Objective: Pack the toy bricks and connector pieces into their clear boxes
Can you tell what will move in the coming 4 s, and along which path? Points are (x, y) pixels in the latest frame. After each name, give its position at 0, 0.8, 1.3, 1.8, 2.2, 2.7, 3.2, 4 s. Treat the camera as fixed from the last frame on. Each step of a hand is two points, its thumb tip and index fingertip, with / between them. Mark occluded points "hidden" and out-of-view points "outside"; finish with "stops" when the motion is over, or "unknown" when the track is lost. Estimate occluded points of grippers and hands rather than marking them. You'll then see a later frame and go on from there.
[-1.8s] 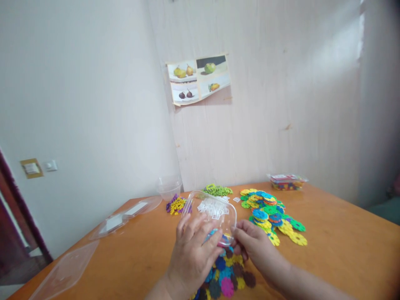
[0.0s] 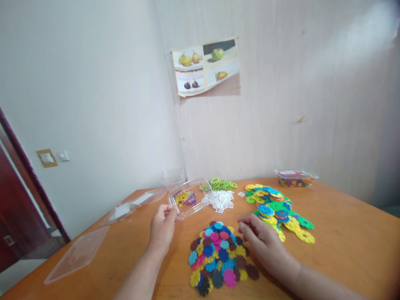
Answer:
clear rectangular plastic box: (191, 198) (182, 204) (181, 209) (183, 216) (184, 217) (188, 216) (191, 217) (198, 217)
left hand: (178, 208)/(174, 212) (170, 209)/(167, 216) (166, 211)/(163, 218) (170, 214)/(165, 221) (173, 214)/(168, 223) (174, 215)/(168, 212) (177, 215)/(174, 215) (184, 212)/(182, 217)
right hand: (241, 224)/(239, 229) (239, 229)/(241, 239) (239, 230)/(241, 240) (239, 230)/(241, 240) (239, 232)/(240, 241) (238, 232)/(239, 241) stops

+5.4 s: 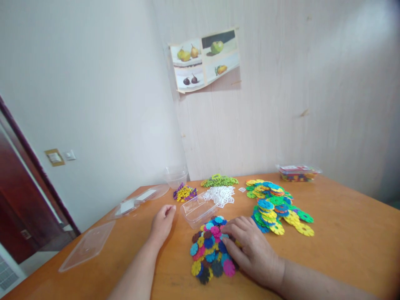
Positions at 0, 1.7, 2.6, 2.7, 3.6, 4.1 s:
pile of purple and yellow triangle connectors: (184, 193) (187, 195) (182, 204) (179, 207) (161, 235) (157, 234)
left hand: (176, 207)/(176, 212) (193, 190)/(190, 183) (190, 198)/(186, 198) (187, 201)/(183, 202) (172, 221)/(169, 218) (181, 227)/(174, 213)

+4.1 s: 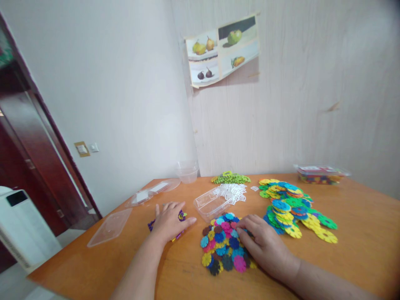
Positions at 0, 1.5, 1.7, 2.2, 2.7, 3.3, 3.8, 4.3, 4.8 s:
clear rectangular plastic box: (212, 203) (196, 194) stops
pile of small multicolored flower discs: (224, 243) (224, 243) (224, 243) (227, 241) (231, 238) (227, 235) (227, 238) stops
left hand: (192, 219)/(185, 205) (200, 208)/(202, 202) (203, 207)/(205, 201) (227, 225)/(217, 213) (233, 210)/(235, 216) (216, 205)/(220, 201) (202, 207)/(202, 203) (183, 226)/(185, 219) (186, 218)/(188, 215)
right hand: (240, 230)/(237, 234) (240, 227)/(237, 232) (240, 228)/(237, 231) (229, 264)/(226, 220) (226, 257)/(229, 214) (227, 246)/(231, 214) (231, 241)/(230, 217) (233, 236)/(230, 220) (237, 232)/(232, 220)

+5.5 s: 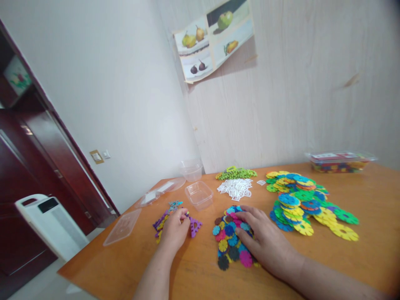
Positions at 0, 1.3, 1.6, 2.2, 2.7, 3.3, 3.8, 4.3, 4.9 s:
stack of purple triangle connectors: (194, 226) hidden (195, 219) (190, 219) (173, 223) (176, 229) (172, 231) (169, 232) (165, 234)
right hand: (241, 229)/(235, 218) (242, 228)/(235, 218) (243, 228)/(236, 218) (226, 234)/(220, 207) (193, 225)/(187, 207) (202, 234)/(193, 230) (201, 236)/(194, 236) (177, 243)/(183, 229) (186, 224)/(182, 222)

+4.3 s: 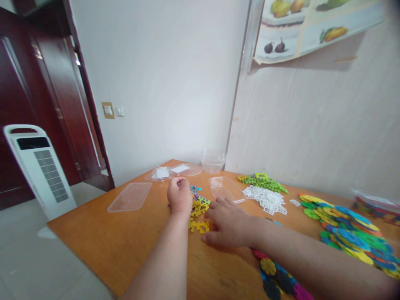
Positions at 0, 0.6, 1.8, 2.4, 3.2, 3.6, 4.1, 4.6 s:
yellow triangle connector: (201, 226) (207, 223) (217, 193) (219, 200) (224, 213) (224, 225) stops
left hand: (184, 181)/(184, 180) (189, 179)/(189, 179) (215, 182)/(216, 189) (220, 193)/(217, 190) (220, 199)/(219, 195) (215, 206)/(217, 203) (214, 211)/(217, 210) (218, 212)/(219, 211)
right hand: (205, 239)/(208, 223) (215, 219)/(208, 215) (228, 196)/(223, 195) (223, 209)/(218, 193) (231, 226)/(219, 197) (233, 239)/(214, 206) (233, 239)/(218, 221) (232, 239)/(219, 222)

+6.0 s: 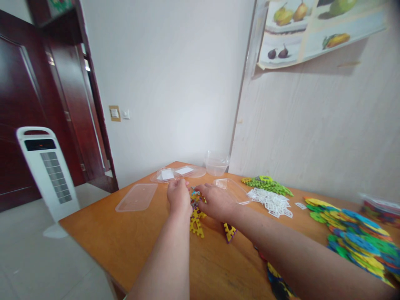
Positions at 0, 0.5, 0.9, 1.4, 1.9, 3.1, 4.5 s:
yellow triangle connector: (198, 203) (212, 192) (222, 204) (229, 223) (229, 224) stops
yellow triangle connector: hidden hidden hidden hidden hidden (224, 199) (235, 203)
left hand: (185, 181)/(184, 181) (210, 185)/(208, 186) (217, 189)/(215, 192) (206, 182)/(205, 185) (200, 181)/(199, 183) (223, 191)/(223, 192) (229, 205)/(229, 203)
right hand: (201, 202)/(197, 194) (215, 200)/(212, 185) (226, 215)/(222, 200) (231, 235)/(230, 226) (228, 231)/(224, 224) (233, 204)/(225, 193) (224, 209)/(228, 200)

